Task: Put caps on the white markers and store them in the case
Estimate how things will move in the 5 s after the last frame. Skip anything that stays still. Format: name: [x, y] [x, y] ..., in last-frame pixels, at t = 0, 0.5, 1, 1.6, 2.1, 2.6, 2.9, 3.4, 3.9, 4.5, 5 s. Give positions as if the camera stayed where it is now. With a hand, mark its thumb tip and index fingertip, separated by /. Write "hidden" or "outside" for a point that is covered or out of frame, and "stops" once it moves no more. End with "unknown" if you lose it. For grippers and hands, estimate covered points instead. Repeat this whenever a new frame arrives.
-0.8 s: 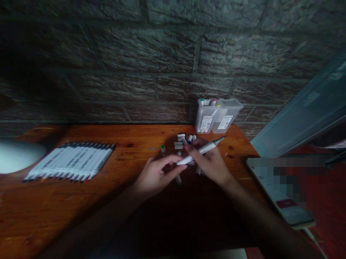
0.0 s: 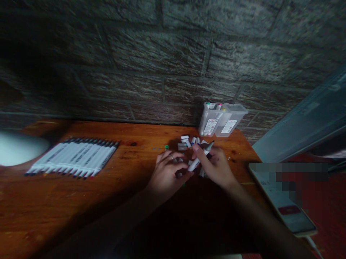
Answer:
white marker with green end: [201, 157] [200, 155] [196, 161] [205, 168] [208, 144] [196, 149] [186, 150] [153, 125] [164, 134] [173, 148] [176, 155]
white cap with green top: hidden [179, 179] [179, 179] [179, 179] [179, 179] [179, 179] [179, 179] [174, 182] [179, 159] [194, 142] [192, 153]
left hand: [191, 171]/[190, 170] [172, 148]/[172, 151] [163, 139]/[165, 148] [161, 139]/[160, 146] [166, 143]/[165, 150] [184, 161]/[186, 162] [178, 155]/[183, 153] [160, 136]/[159, 128] [164, 140]/[169, 144] [173, 152]/[177, 150] [178, 160]/[184, 152]
right hand: [193, 148]/[193, 160] [192, 149]/[190, 159] [187, 141]/[198, 159] [206, 143]/[201, 147] [212, 118]/[208, 131] [204, 135]/[203, 138] [190, 147]/[189, 143] [182, 183]/[181, 182] [182, 165]/[180, 161] [199, 141]/[195, 141] [185, 160]/[183, 150]

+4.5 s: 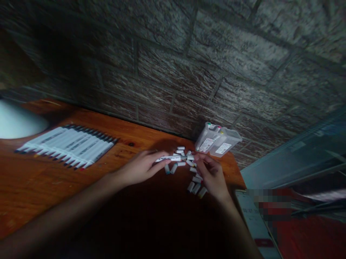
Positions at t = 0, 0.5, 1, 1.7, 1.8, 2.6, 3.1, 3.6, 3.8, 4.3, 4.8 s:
white marker with green end: [170, 158] [171, 166] [157, 146] [141, 131] [145, 134] [165, 155] [167, 162] [175, 174] [174, 180] [178, 163] [175, 159]
white cap with green top: [191, 158] [188, 168] [175, 164] hidden hidden hidden hidden hidden hidden hidden hidden
white cap with bright green top: [162, 156] [162, 156] [162, 156] [171, 160] [170, 161] [191, 153] [183, 157] [189, 176] [189, 183] [192, 160] [191, 158]
left hand: [169, 162]/[173, 161] [173, 171]/[179, 165] [161, 148]/[168, 141] [147, 130]/[153, 135] [151, 134]/[155, 139] [169, 159]/[171, 163] [170, 168]/[173, 167] [174, 182]/[173, 183] [176, 185]/[173, 188] [177, 171]/[177, 169] [172, 164]/[177, 159]
right hand: [195, 158]/[191, 157] [180, 173]/[181, 164] [183, 165]/[183, 155] [164, 163]/[165, 154] [167, 164]/[168, 154] [186, 155]/[190, 148] [181, 159]/[185, 153] [203, 149]/[187, 158] [205, 147]/[185, 159] [201, 148]/[194, 154] [180, 161]/[181, 154]

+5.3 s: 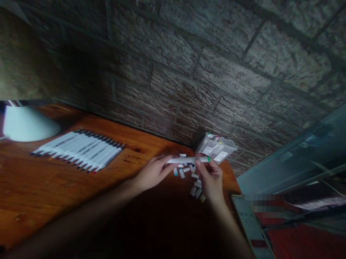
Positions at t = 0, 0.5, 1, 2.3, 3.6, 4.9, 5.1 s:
white marker with green end: [187, 160] [186, 155] [181, 158] [166, 150] [166, 154] [176, 173] [183, 186]
white cap with bright green top: [204, 159] [204, 156] [191, 160] [247, 165] [177, 184] stops
white cap with teal top: hidden hidden hidden [200, 167] [200, 164] [192, 174] [198, 189]
left hand: [176, 165]/[179, 163] [174, 158]/[175, 152] [176, 163]/[178, 154] [169, 154]/[166, 162] [170, 157]/[168, 160] [174, 179]/[179, 173] [179, 191]/[183, 187]
right hand: [196, 162]/[195, 158] [201, 160]/[204, 153] [192, 161]/[191, 157] [243, 158]/[240, 170] [200, 169]/[199, 165] [203, 162]/[196, 158] [217, 158]/[197, 156]

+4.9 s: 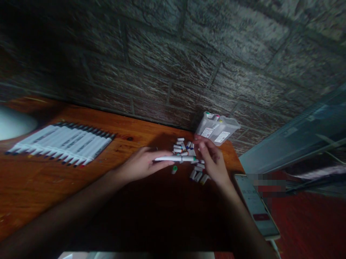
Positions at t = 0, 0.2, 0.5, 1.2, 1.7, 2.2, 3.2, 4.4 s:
white marker with green end: [172, 158] [180, 171] [184, 179] [174, 151] [182, 147] [179, 141] [181, 144] [218, 136]
white cap with teal top: [189, 158] [197, 174] [196, 180] [191, 148] [200, 146] [200, 146] [203, 146] [239, 127]
left hand: [171, 165]/[176, 158] [176, 177]/[181, 172] [177, 183]/[183, 176] [169, 154]/[172, 153] [168, 153]/[169, 145] [163, 145]/[163, 136] [166, 146]/[163, 138] [156, 139]/[151, 151]
right hand: [201, 144]/[194, 141] [217, 139]/[195, 139] [210, 144]/[189, 160] [199, 146]/[198, 143] [206, 143]/[202, 143] [201, 146]/[200, 143] [205, 146]/[205, 142] [212, 140]/[208, 139]

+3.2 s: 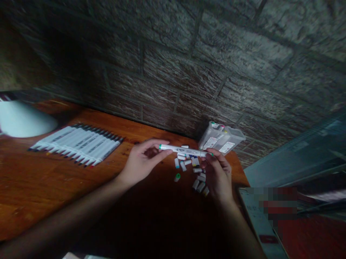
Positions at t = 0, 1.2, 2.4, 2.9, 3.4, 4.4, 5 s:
white marker with green end: [186, 151] [223, 146] hidden hidden hidden hidden hidden
white cap with teal top: [208, 155] [243, 139] hidden hidden hidden hidden hidden
white marker with red tip: [109, 152] [109, 152] hidden [117, 146] [167, 152] [173, 162] [173, 168]
white cap with purple top: hidden hidden hidden hidden hidden [196, 163] [201, 153]
left hand: [171, 153]/[169, 144] [162, 145]/[156, 156] [146, 143]/[143, 147] [117, 153]/[108, 153] [175, 151]/[173, 149] [177, 163]/[178, 160] [180, 165]/[181, 165]
right hand: [209, 155]/[209, 151] [216, 149]/[213, 148] [204, 158]/[201, 157] [203, 158]/[198, 157] [201, 162]/[198, 161] [198, 161]/[194, 155] [198, 159]/[200, 149]

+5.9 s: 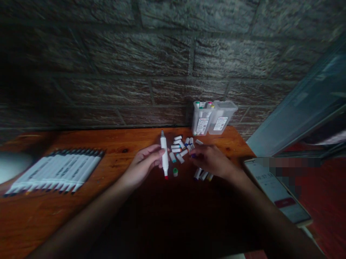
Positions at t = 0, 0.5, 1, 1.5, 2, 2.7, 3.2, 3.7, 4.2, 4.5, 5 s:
white marker with red tip: [164, 155] [164, 153] [175, 166] [216, 148] [200, 154] [196, 160] [206, 151] [209, 143] [216, 157] [211, 161] [227, 151]
white cap with purple top: [192, 153] [192, 154] [192, 156] [192, 158] [193, 157] [172, 157] [167, 155] [167, 155] [171, 160] stops
left hand: [167, 152]/[168, 153] [166, 150]/[168, 151] [177, 167]/[178, 168] [168, 152]/[171, 162] [167, 151]/[168, 163] [176, 165]/[174, 156] [171, 159]/[170, 152] [174, 163]/[174, 151] [176, 164]/[180, 157] stops
right hand: [191, 159]/[188, 159] [191, 156]/[189, 154] [182, 152]/[179, 153] [211, 129]/[204, 136] [192, 159]/[194, 162] [180, 157]/[177, 151] [201, 135]/[186, 144] [207, 139]/[198, 133] [192, 157]/[189, 153] [186, 164]/[182, 158] [200, 148]/[198, 146]

